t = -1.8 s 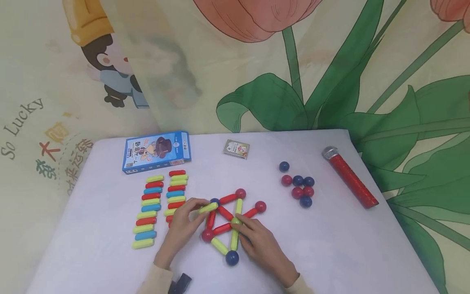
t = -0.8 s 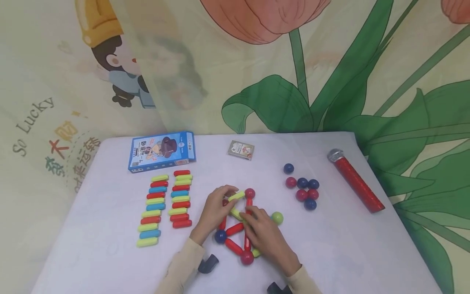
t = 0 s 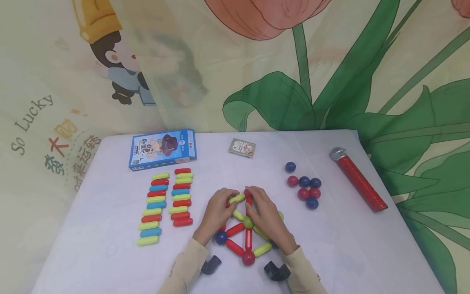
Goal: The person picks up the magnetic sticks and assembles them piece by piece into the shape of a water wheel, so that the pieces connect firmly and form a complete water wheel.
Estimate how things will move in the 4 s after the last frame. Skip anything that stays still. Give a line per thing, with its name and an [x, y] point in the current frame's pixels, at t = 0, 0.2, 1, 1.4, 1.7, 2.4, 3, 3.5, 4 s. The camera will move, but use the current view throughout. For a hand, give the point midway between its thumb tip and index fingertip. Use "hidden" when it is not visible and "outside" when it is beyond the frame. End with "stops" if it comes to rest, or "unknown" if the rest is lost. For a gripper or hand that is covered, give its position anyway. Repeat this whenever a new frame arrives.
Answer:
magnetic water wheel assembly: [248, 222] [248, 223] [245, 220] [238, 213] [239, 216] [238, 220] [237, 221] [237, 220] [241, 217]
yellow magnetic stick: [236, 198] [236, 199] [231, 198] [216, 204] [214, 212] [213, 219] [212, 215] [212, 215] [223, 236]
red magnetic stick: [183, 222] [183, 222] [201, 210] [232, 185] [231, 190] [229, 196] [228, 196] [228, 197] hidden
red magnetic stick: [180, 216] [180, 216] [180, 216] [180, 216] [180, 216] [180, 216] [181, 216] [212, 196] [224, 217]
left hand: [238, 199] [219, 199] [201, 211] [233, 185] [233, 190] [227, 195] [181, 215] [212, 197] [224, 213]
right hand: [244, 198] [244, 204] [242, 225] [237, 217] [238, 219] [243, 195] [238, 224] [234, 230] [238, 222]

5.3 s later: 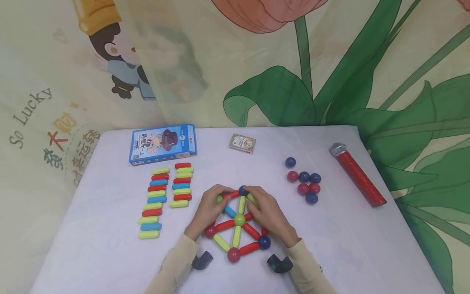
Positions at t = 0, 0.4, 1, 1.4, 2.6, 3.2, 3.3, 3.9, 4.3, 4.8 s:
yellow magnetic stick: [222, 243] [222, 243] [222, 243] [221, 243] [222, 243] [229, 240] [233, 241] [246, 245] stops
red magnetic stick: [214, 219] [214, 219] hidden hidden [213, 215] [215, 215] [215, 220] [221, 232] [223, 235] [224, 236]
red magnetic stick: [231, 195] [232, 195] [232, 195] [231, 195] [230, 195] [227, 192] [223, 194] [218, 205] stops
yellow magnetic stick: [178, 204] [178, 204] [178, 204] [178, 204] hidden [181, 206] [188, 202] [220, 189] [239, 201] [242, 210]
dark blue magnetic ball: [311, 198] [311, 198] [311, 198] [311, 198] [311, 198] [311, 198] [311, 198] [311, 198] [311, 198] [298, 198]
left hand: [232, 196] [233, 196] [233, 195] [232, 195] [194, 192] [186, 206] [193, 202] [221, 189] [240, 201] [245, 211]
right hand: [243, 195] [245, 193] [243, 193] [243, 191] [242, 207] [238, 224] [239, 223] [243, 220] [258, 203] [298, 191]

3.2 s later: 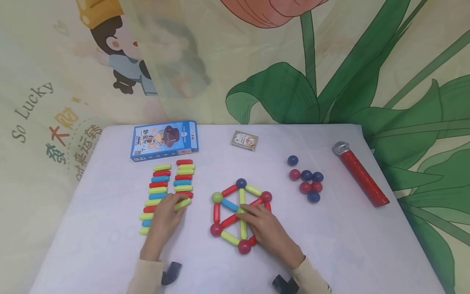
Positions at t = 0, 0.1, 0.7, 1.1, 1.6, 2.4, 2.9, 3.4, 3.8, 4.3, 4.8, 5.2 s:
yellow magnetic stick: [230, 238] [234, 239] [247, 243] stops
red magnetic stick: [217, 213] [217, 218] [223, 230] [225, 233] stops
red magnetic stick: [229, 190] [225, 192] [220, 203] stops
yellow magnetic stick: [183, 203] [190, 199] [221, 187] [241, 199] [244, 209] [244, 210] hidden hidden hidden [245, 214] stops
dark blue magnetic ball: [314, 197] [314, 197] [314, 197] [314, 197] [300, 197] [277, 198] [249, 212] [247, 212] [247, 209] stops
red magnetic stick: [187, 194] [187, 194] [187, 194] [187, 194] [187, 194] [187, 194] [187, 194] [187, 194] [187, 194] [186, 197] [214, 197] [256, 196]
left hand: [187, 203] [195, 199] [223, 187] [242, 199] [247, 210] [247, 210] [246, 211] [246, 211] [248, 212] [193, 192] [218, 194] [256, 201]
right hand: [239, 222] [240, 221] [245, 218] [260, 201] [300, 189] [275, 201] [243, 214] [240, 213] [272, 197] [291, 193] [271, 192] [262, 194]

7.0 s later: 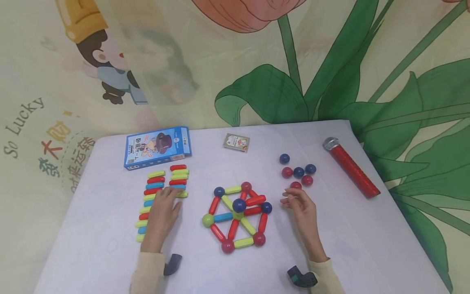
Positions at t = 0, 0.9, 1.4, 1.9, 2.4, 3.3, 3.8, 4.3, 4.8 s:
yellow magnetic stick: [181, 194] [246, 196] [272, 197] [267, 204] stops
red magnetic ball: [295, 187] [295, 187] [295, 187] [295, 187] [294, 187] [274, 193] [271, 197] stops
left hand: [181, 197] [243, 197] [254, 203] [254, 206] [252, 205] [253, 205] [252, 206] [180, 185] [188, 190]
right hand: [286, 193] [252, 197] [270, 194] [283, 189] [288, 191] [273, 191] [266, 195] [276, 192] [279, 192]

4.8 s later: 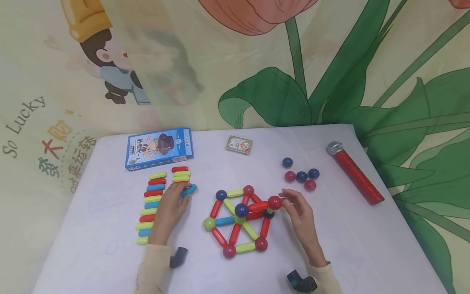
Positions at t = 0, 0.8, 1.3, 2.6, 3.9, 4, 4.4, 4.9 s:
yellow magnetic stick: [245, 247] [261, 230] [266, 218] stops
red magnetic stick: [219, 237] [236, 243] [252, 242] stops
red magnetic stick: [215, 209] [215, 227] [224, 239] stops
red magnetic stick: [258, 206] [249, 192] [242, 189] stops
yellow magnetic stick: [271, 211] [257, 187] hidden hidden hidden hidden hidden hidden
red magnetic ball: [275, 202] [257, 179] [243, 175] stops
blue magnetic stick: [189, 190] [221, 202] [232, 201] [256, 200] stops
red magnetic stick: [180, 185] [180, 185] [180, 185] [199, 183] [269, 199] stops
left hand: [190, 192] [222, 204] [230, 201] [201, 183] stops
right hand: [282, 197] [259, 192] [256, 187] [276, 186] [266, 197] [265, 198] [267, 197] [308, 181]

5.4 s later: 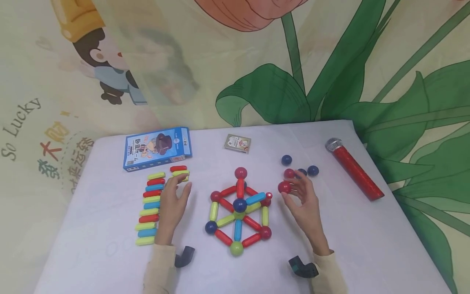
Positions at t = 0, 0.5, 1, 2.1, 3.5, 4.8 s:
yellow magnetic stick: [264, 216] [264, 216] [264, 216] [250, 184] stops
red magnetic stick: [251, 240] [251, 240] [251, 240] [264, 204] stops
red magnetic stick: [223, 237] [223, 237] [223, 237] [253, 228] stops
red magnetic stick: [240, 189] [240, 189] [240, 189] [224, 189] stops
red magnetic ball: [241, 173] [241, 173] [241, 173] [210, 182] stops
blue magnetic stick: [255, 198] [255, 198] [255, 198] [239, 181] stops
red magnetic ball: [284, 188] [270, 192] [269, 193] [239, 166] stops
yellow magnetic stick: [183, 178] [183, 178] [182, 178] [218, 208] [253, 189] [254, 189]
yellow magnetic stick: [181, 172] [181, 172] [181, 172] [181, 172] [181, 171] [215, 175]
left hand: [188, 180] [177, 180] [180, 178] [217, 208] [184, 172] [213, 177]
right hand: [288, 184] [269, 189] [281, 195] [258, 168] [260, 181] [266, 180]

